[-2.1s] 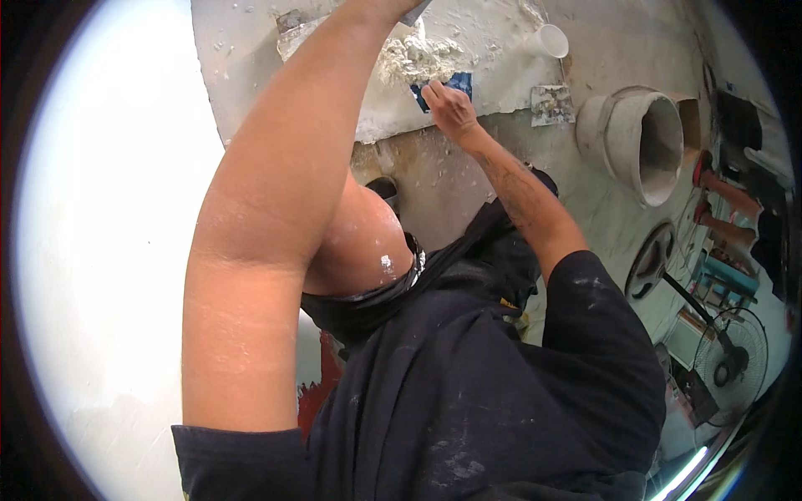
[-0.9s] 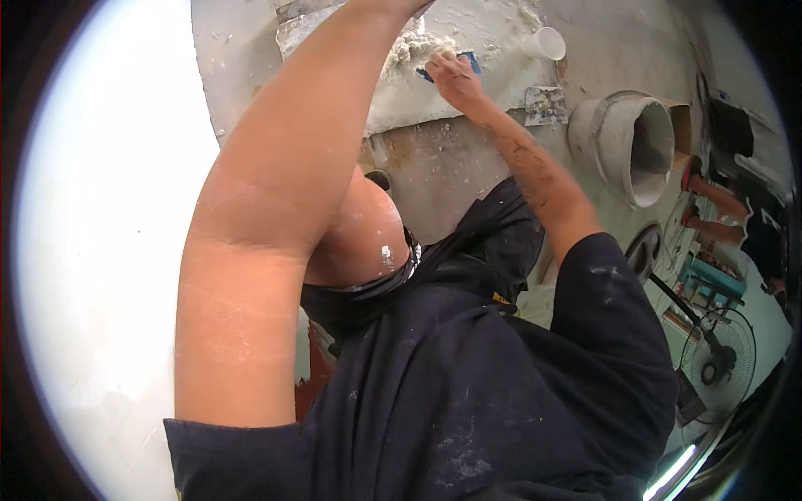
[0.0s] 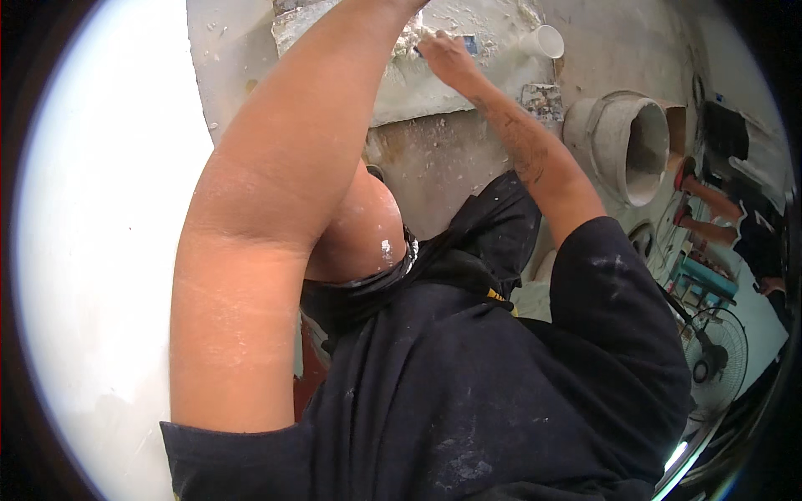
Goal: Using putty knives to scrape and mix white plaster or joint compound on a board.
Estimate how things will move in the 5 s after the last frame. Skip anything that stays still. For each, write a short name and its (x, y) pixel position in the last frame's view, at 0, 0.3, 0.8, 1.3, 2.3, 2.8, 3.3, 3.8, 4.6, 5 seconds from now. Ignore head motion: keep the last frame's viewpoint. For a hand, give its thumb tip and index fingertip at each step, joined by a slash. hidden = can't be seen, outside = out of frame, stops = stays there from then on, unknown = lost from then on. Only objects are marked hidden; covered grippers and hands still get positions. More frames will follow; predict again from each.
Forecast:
blue steel putty scraper: (454, 45) (439, 35) (446, 31) (432, 14) (433, 37) (429, 36) (426, 34) (423, 33) (431, 34) (435, 34)
pile of white plaster: (409, 44) (408, 42) (403, 46) (418, 47) (411, 52) (409, 52) (423, 50) (413, 51) (428, 48) (411, 49)
right hand: (432, 51)/(431, 49) (444, 37)/(435, 33) (434, 34)/(424, 31) (430, 7)/(422, 7) (439, 33)/(435, 35) (405, 3)/(398, 1) (435, 3)/(427, 2) (432, 30)/(427, 30) (444, 59)/(450, 61) (445, 50)/(438, 44)

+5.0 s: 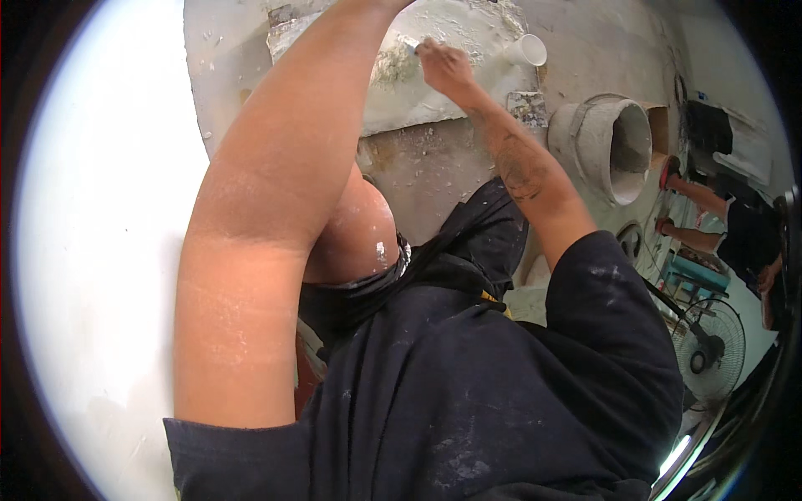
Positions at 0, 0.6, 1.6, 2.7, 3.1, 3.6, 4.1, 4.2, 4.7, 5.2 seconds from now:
blue steel putty scraper: (421, 49) (418, 50) (422, 47) (416, 48) (432, 19) (418, 53) (467, 57) (467, 68) (437, 63) (433, 48)
dark steel putty scraper: hidden hidden hidden hidden hidden (353, 32) (333, 52) (338, 47) (351, 35) (419, 34)
pile of white plaster: (399, 64) (400, 64) (398, 57) (391, 63) (386, 63) (390, 63) (394, 67) (394, 68) (389, 42) (413, 43)
left hand: outside outside outside outside outside (367, 6)/outside (320, 37)/(316, 31) (319, 34)/(314, 25) (341, 47)/(333, 38) (409, 46)/(406, 43)
right hand: (431, 64)/(424, 58) (430, 54)/(428, 54) (421, 37)/(421, 47) (421, 49)/(414, 47) (431, 20)/(424, 16) (426, 51)/(422, 49) (466, 54)/(473, 53) (465, 73)/(470, 66) (432, 61)/(435, 67) (431, 58)/(434, 50)

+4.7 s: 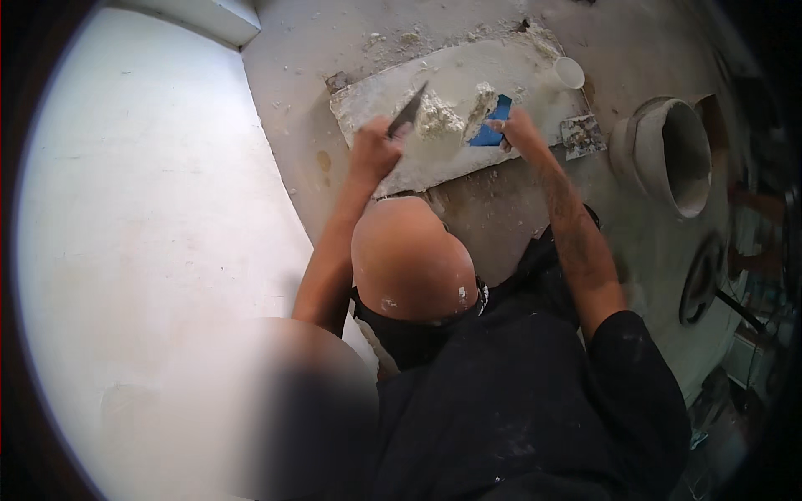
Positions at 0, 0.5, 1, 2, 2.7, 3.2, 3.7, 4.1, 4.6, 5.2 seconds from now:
blue steel putty scraper: (493, 123) (485, 109) (541, 104) (484, 115) (538, 108) (485, 110) (498, 115) (506, 95) (491, 122) (501, 107)
dark steel putty scraper: (409, 110) (469, 99) (475, 104) (467, 94) (449, 96) (468, 112) (471, 122) (460, 121) (435, 102) (477, 112)
pile of white plaster: (444, 115) (470, 110) (499, 106) (480, 114) (478, 106) (483, 101) (489, 96) stops
left hand: (402, 123)/(393, 115) (463, 112)/(459, 109) (444, 103)/(448, 103) (446, 99)/(446, 92) (423, 91)/(430, 89) (442, 104)/(448, 103) (446, 118)/(450, 118) (431, 117)/(434, 112) (434, 117)/(434, 111) (456, 109)/(455, 105)
right hand: (488, 122)/(492, 127) (485, 121)/(486, 111) (553, 126)/(553, 115) (505, 114)/(502, 112) (552, 121)/(549, 109) (508, 119)/(497, 106) (512, 128)/(505, 110) (518, 107)/(515, 94) (506, 149)/(510, 138) (491, 138)/(490, 138)

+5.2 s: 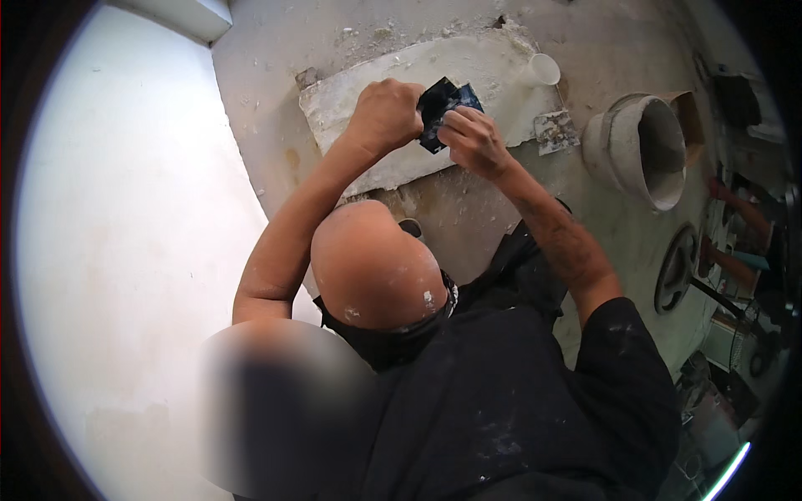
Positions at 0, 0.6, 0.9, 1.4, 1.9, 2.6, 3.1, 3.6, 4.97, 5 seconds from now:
blue steel putty scraper: (461, 106) (486, 146) (444, 111) (453, 157) (421, 135) (452, 109) (444, 91) (448, 107) (454, 96) (458, 95)
dark steel putty scraper: (436, 113) (396, 100) (410, 116) (364, 97) (349, 144) (363, 152) (361, 155) (356, 157) stops
pile of white plaster: (444, 101) (444, 101) (444, 101) (444, 101) (397, 100) (383, 102) (389, 103) (392, 104) (387, 111) (388, 111)
left hand: (415, 110)/(414, 105) (393, 98)/(391, 97) (406, 110)/(405, 109) (369, 108)/(362, 108) (348, 153)/(337, 172) (364, 161)/(355, 165) (361, 164)/(352, 167) (355, 166)/(345, 170) (349, 164)/(340, 178) (349, 163)/(340, 178)
right hand: (450, 139)/(449, 138) (483, 155)/(483, 138) (461, 133)/(450, 119) (456, 170)/(451, 166) (410, 141)/(407, 140) (463, 108)/(452, 106) (458, 89)/(452, 90) (457, 107)/(451, 108) (439, 110)/(439, 109) (444, 111)/(444, 111)

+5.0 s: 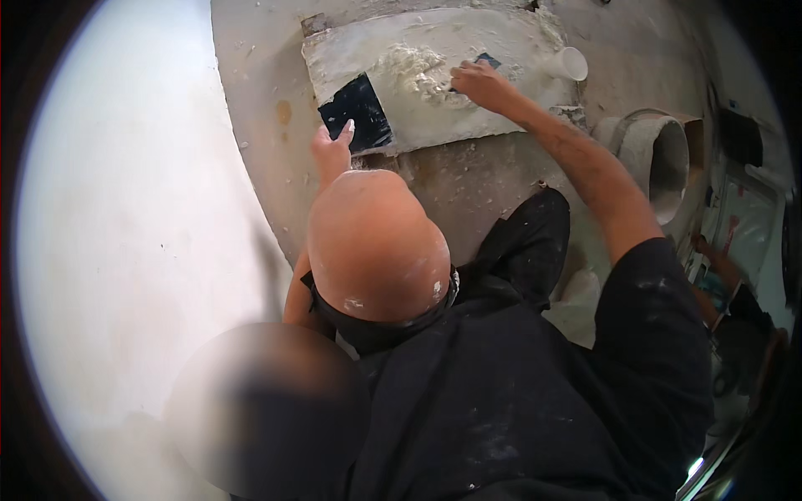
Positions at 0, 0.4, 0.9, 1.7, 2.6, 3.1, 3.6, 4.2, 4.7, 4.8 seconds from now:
blue steel putty scraper: (479, 68) hidden hidden (472, 63) (450, 85) (462, 80) (460, 69) (459, 58) (471, 57) (473, 56)
dark steel putty scraper: (355, 114) (356, 116) (351, 119) (366, 109) (397, 87) (374, 83) (367, 107) (359, 113) (369, 123) (370, 129)
pile of white plaster: (417, 71) (436, 77) (447, 81) (443, 88) (429, 88) (423, 74) (427, 75) (432, 79) (434, 86) (433, 87)
left hand: (350, 121)/(338, 136) (350, 124)/(337, 137) (348, 126)/(337, 137) (363, 115)/(350, 113) (393, 83)/(388, 76) (373, 83)/(362, 78) (363, 108)/(351, 102) (357, 113)/(347, 110) (363, 125)/(350, 120) (364, 130)/(353, 124)
right hand: (461, 81)/(461, 81) (437, 51)/(435, 52) (439, 38)/(438, 39) (491, 62)/(485, 59) (451, 76)/(458, 75) (455, 88)/(450, 83) (448, 78)/(448, 78) (443, 66)/(441, 65) (417, 30)/(420, 29) (413, 36)/(413, 33)

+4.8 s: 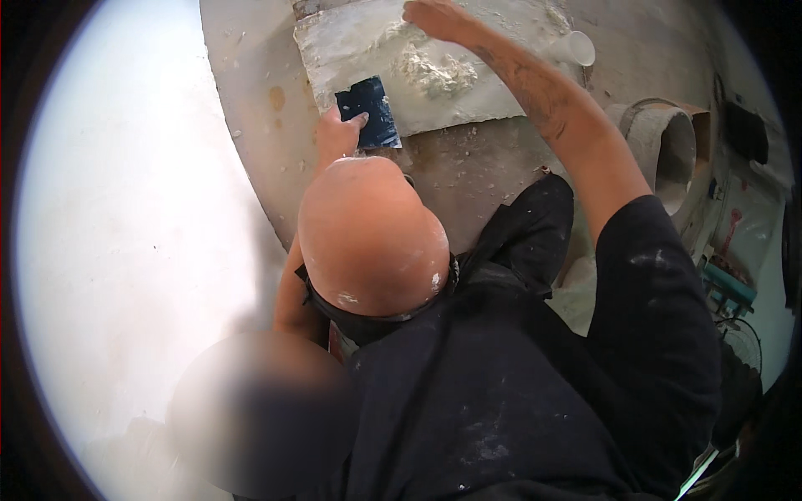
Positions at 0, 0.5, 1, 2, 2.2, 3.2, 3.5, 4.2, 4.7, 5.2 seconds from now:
blue steel putty scraper: (477, 39) (488, 38) (473, 60) (481, 67) (508, 59) hidden hidden (477, 78) (520, 66) (502, 103)
dark steel putty scraper: (368, 114) (374, 97) (386, 111) (459, 39) (449, 38) outside (412, 28) (431, 81) (434, 43) (434, 59)
left hand: (362, 115)/(352, 109) (370, 100)/(363, 95) (383, 108)/(377, 103) (449, 32)/(437, 29) (446, 29)/(436, 26) outside (416, 28)/(403, 31) (427, 86)/(415, 87) (424, 58)/(407, 54) (421, 66)/(411, 66)
right hand: (414, 18)/(414, 16) (503, 34)/(496, 32) (485, 67)/(488, 66) (486, 69)/(484, 68) (516, 71)/(518, 72) unknown

